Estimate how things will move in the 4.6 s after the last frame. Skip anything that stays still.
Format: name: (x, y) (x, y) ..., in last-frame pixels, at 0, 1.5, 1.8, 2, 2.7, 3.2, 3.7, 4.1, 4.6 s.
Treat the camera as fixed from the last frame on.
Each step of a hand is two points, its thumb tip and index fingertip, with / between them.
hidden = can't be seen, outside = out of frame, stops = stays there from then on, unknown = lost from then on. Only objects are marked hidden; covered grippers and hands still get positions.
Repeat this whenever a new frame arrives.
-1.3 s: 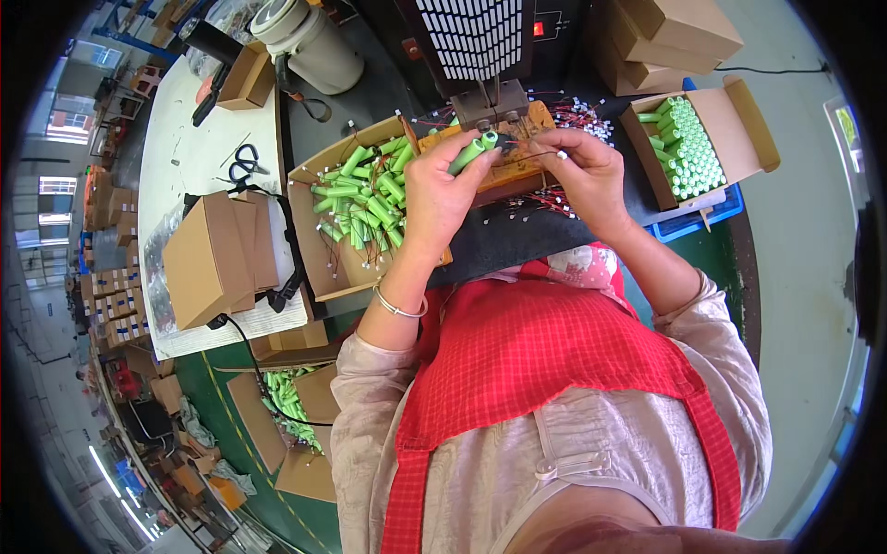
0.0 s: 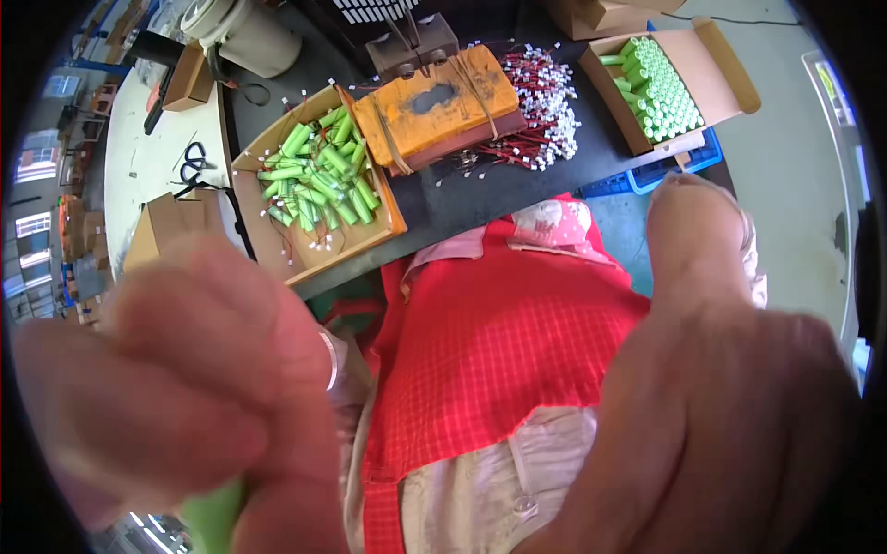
green battery cell: (212, 517) hidden hidden hidden hidden hidden (404, 145) (464, 139) (436, 116)
thin wire with white connector: hidden hidden hidden hidden hidden hidden (561, 36) (540, 137) (483, 107)
left hand: outside/(150, 485) outside unknown

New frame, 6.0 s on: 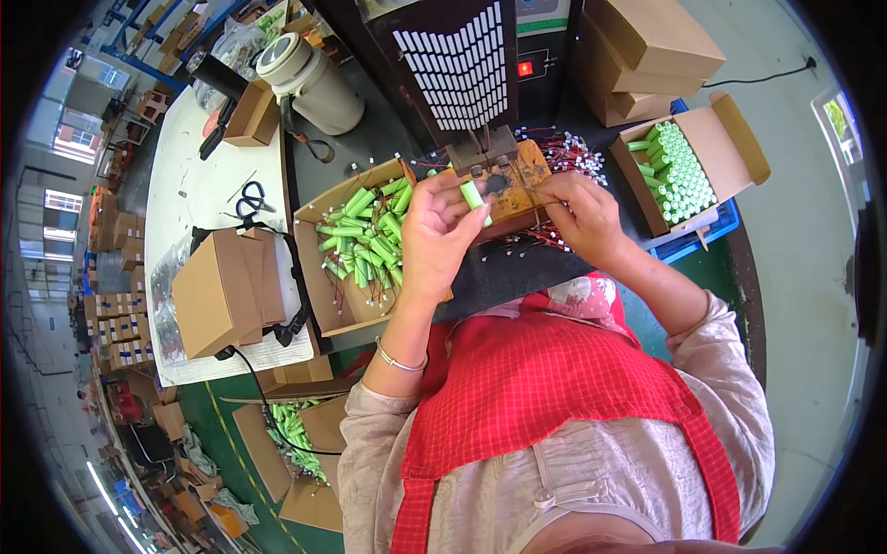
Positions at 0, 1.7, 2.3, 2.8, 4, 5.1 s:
handful of green battery cells: hidden hidden (643, 186) (576, 265) (473, 194) (462, 197)
thin wire with white connector: hidden hidden hidden hidden (530, 180) (513, 189)
left hand: (483, 207)/(468, 178) (428, 237)/(421, 218) (624, 193)/(651, 217) (592, 253)/(592, 252) (494, 192)/(477, 182) (484, 198)/(469, 185)
right hand: (546, 199)/(548, 191) (658, 210)/(645, 190) (647, 221)/(644, 206) (605, 184)/(593, 175) (558, 195)/(555, 183) (526, 194)/(519, 193)

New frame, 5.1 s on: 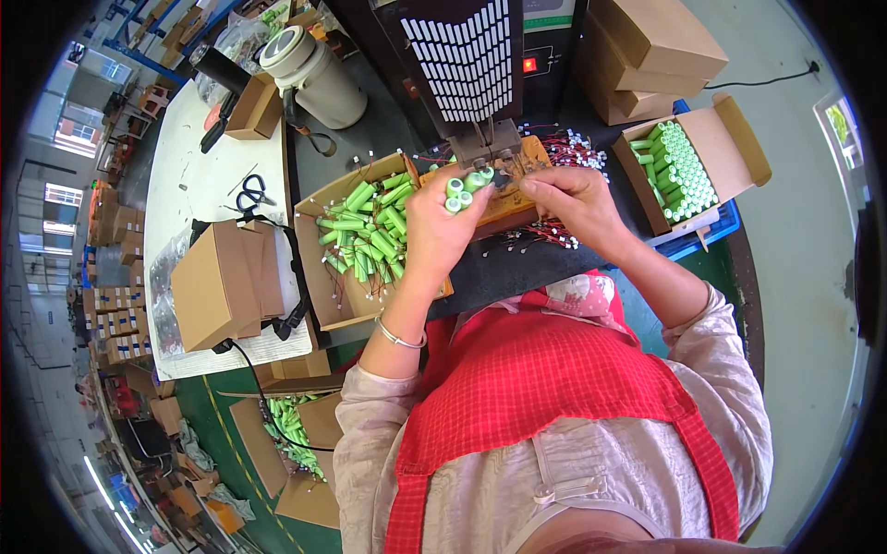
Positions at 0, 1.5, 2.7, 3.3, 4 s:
handful of green battery cells: (464, 190) (407, 221) (459, 220) (449, 199) (480, 183)
green battery cell: hidden hidden (482, 234) (508, 269) (508, 269)
thin wire with white connector: hidden hidden hidden (555, 95) (539, 148)
left hand: (486, 192)/(472, 178) (403, 202)/(408, 186) (482, 218)/(483, 200) (475, 196)/(470, 182) (496, 184)/(485, 168)
right hand: (528, 187)/(521, 187) (552, 126)/(551, 126) (569, 125)/(568, 125) (574, 127)/(575, 126) (528, 160)/(525, 159)

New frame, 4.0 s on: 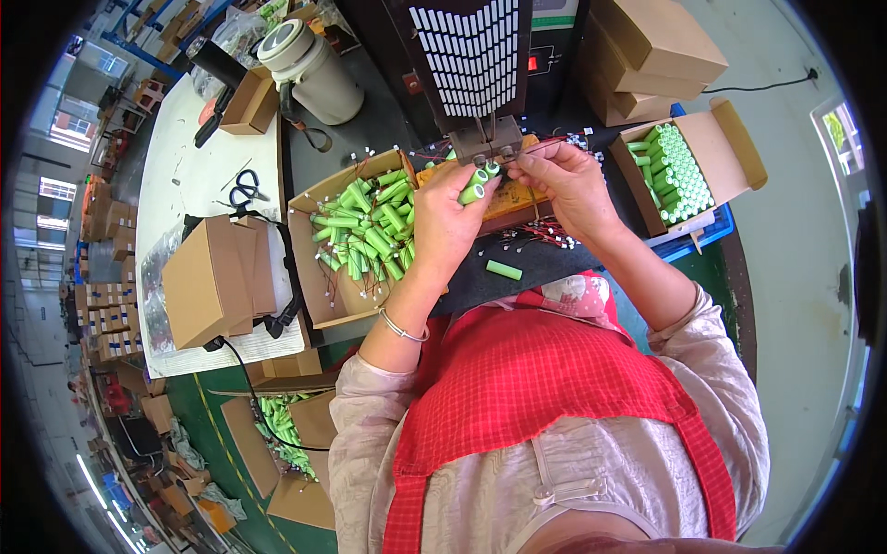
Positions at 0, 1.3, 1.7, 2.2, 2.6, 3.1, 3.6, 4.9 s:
handful of green battery cells: (478, 181) (472, 177) (471, 177) (469, 289) (473, 322) (515, 319) (492, 294) (475, 183)
green battery cell: (504, 270) (504, 270) (504, 270) (504, 270) (526, 289) hidden hidden hidden
thin wire with white connector: (538, 147) (505, 174) (504, 172) hidden hidden hidden hidden hidden
thin wire with white connector: hidden hidden hidden hidden hidden hidden (614, 170) (509, 174)
left hand: (494, 183)/(483, 166) (487, 182)/(485, 173) (485, 183)/(479, 176) (478, 273)/(475, 266) (486, 291)/(500, 294) (529, 333)/(537, 303) (506, 296)/(508, 280) (494, 186)/(483, 171)
right hand: (526, 159)/(523, 157) (517, 185)/(514, 180) (518, 182)/(513, 179) (549, 269)/(550, 256) (539, 291)/(535, 278) (592, 180)/(596, 176) (630, 180)/(624, 184) (520, 177)/(521, 187)

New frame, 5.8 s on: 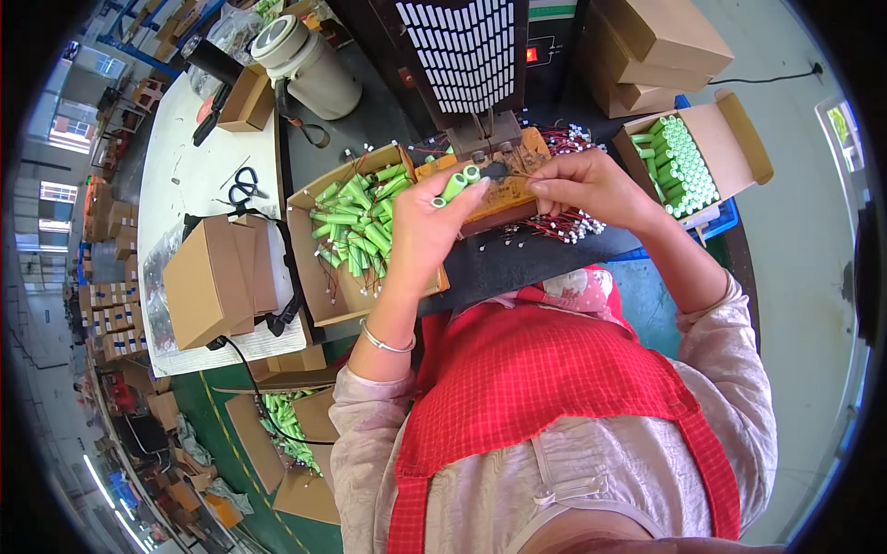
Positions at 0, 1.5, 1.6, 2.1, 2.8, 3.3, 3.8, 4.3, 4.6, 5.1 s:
handful of green battery cells: (455, 186) (476, 177) (478, 176) (387, 191) (455, 214) (480, 196) (478, 174) (464, 189) (469, 176) (461, 178)
thin wire with white connector: hidden hidden hidden hidden hidden (531, 182) (509, 167) (529, 193) (508, 170) (495, 167)
left hand: (481, 186)/(474, 172) (490, 181)/(483, 173) (492, 181)/(485, 173) (404, 166)/(389, 148) (485, 211)/(476, 180) (507, 201)/(496, 179) (491, 174)/(479, 164) (478, 198)/(475, 173) (487, 182)/(475, 167) (476, 178)/(466, 172)
right hand: (534, 186)/(524, 188) (528, 177)/(523, 168) (531, 177)/(524, 168) (606, 153)/(599, 139) (611, 183)/(611, 181) (543, 196)/(540, 195) (520, 170)/(518, 176) (539, 200)/(532, 207) (522, 174)/(517, 183) (507, 169)/(503, 180)

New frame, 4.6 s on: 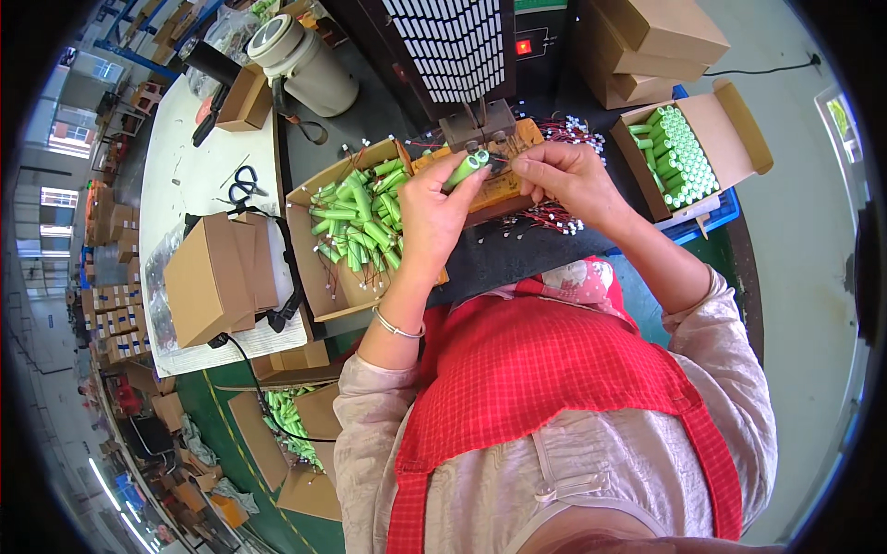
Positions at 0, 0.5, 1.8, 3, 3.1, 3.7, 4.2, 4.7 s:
handful of green battery cells: (466, 168) (458, 170) (445, 195) (486, 188) (481, 185) (478, 161) (482, 165) (412, 173)
thin wire with white connector: hidden hidden hidden (575, 144) (561, 152) (508, 160) (521, 156) (450, 164)
left hand: (484, 173)/(471, 158) (473, 169)/(463, 164) (461, 203)/(453, 174) (504, 199)/(493, 170) (490, 196)/(481, 168) (485, 172)/(473, 161) (485, 175)/(477, 160) (440, 177)/(426, 158)
right hand: (519, 164)/(514, 174) (504, 160)/(500, 171) (580, 152)/(583, 147) (589, 147)/(579, 145) (576, 153)/(569, 158) (518, 165)/(517, 178) (538, 148)/(529, 162) (571, 137)/(564, 130)

